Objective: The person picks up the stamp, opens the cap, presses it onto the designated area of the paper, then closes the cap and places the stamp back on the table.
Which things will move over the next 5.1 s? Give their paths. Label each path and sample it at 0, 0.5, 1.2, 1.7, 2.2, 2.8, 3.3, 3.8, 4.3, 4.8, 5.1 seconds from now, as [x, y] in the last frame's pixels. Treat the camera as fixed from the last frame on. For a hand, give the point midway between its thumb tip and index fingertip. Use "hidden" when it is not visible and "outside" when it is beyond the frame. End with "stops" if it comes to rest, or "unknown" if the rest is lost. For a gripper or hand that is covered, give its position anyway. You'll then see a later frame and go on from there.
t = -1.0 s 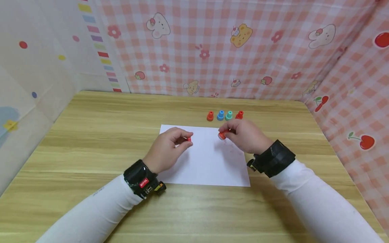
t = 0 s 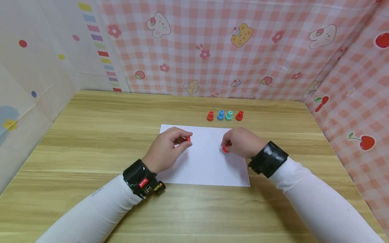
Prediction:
small red stamp: [226, 149] [226, 150] [225, 150] [225, 150] [225, 150] [227, 136] [216, 137] [206, 141] [204, 142] stops
red stamp cap: [188, 139] [188, 139] [190, 140] [190, 140] [190, 140] [190, 140] [194, 138] [200, 140] stops
left hand: [191, 139] [191, 140] [193, 140] [193, 140] [193, 140] [194, 140] [197, 139] [202, 141] [202, 143] stops
right hand: [223, 149] [223, 150] [224, 150] [222, 150] [222, 151] [224, 137] [215, 137] [205, 141] [204, 141] stops

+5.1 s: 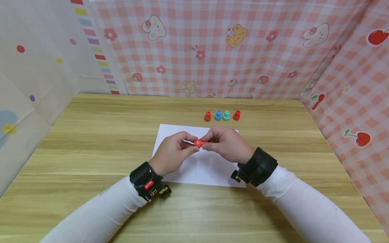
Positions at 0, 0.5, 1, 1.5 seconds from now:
small red stamp: [200, 143] [199, 143] [199, 144] [230, 130]
red stamp cap: [196, 143] [195, 144] [198, 146] [228, 133]
right hand: [200, 144] [198, 144] [200, 144] [224, 133]

